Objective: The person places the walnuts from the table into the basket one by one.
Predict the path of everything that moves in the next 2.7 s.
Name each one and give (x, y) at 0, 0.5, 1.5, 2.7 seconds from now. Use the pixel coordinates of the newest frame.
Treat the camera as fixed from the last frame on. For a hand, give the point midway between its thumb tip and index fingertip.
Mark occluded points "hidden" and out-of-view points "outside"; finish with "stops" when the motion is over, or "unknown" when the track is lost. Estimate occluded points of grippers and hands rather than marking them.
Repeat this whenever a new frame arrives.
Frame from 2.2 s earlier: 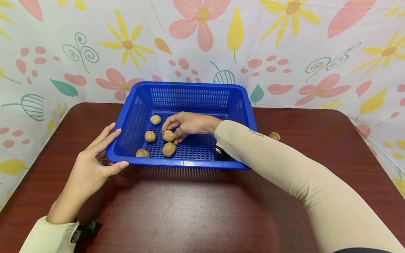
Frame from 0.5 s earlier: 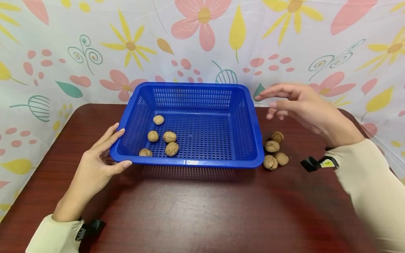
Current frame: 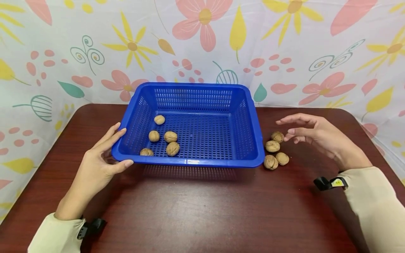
darker brown walnut: (277, 137) (277, 137) (280, 133) (198, 92)
right hand: (291, 127) (290, 134) (286, 132) (204, 91)

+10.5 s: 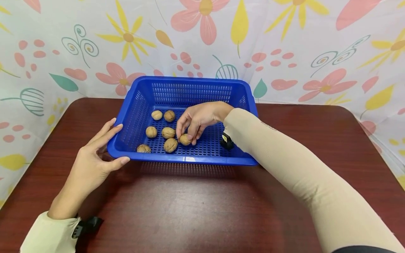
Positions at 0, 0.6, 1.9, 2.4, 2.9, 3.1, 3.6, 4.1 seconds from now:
light brown walnut: hidden hidden (272, 144) (272, 144) (272, 145) (272, 144) (279, 116) (219, 92)
right hand: (190, 139) (190, 140) (279, 118) (285, 139) (278, 144) (278, 144) (285, 116) (224, 91)

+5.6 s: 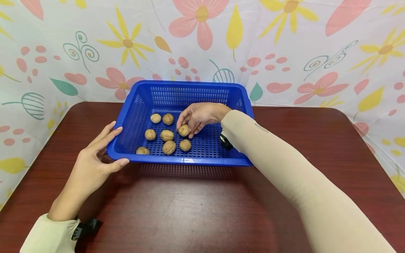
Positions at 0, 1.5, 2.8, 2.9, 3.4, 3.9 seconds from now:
brown walnut with dark seam: hidden (265, 162) (265, 161) (265, 161) (268, 156) (273, 121)
right hand: (189, 129) (223, 92) (270, 158) (269, 159) (272, 155) (278, 119)

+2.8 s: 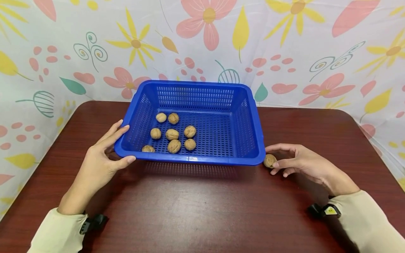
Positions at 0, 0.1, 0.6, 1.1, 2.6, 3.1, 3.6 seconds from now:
brown walnut with dark seam: (270, 161) (270, 161) (273, 156) (279, 121) (190, 116) stops
right hand: (275, 158) (273, 159) (277, 155) (283, 120) (194, 114) stops

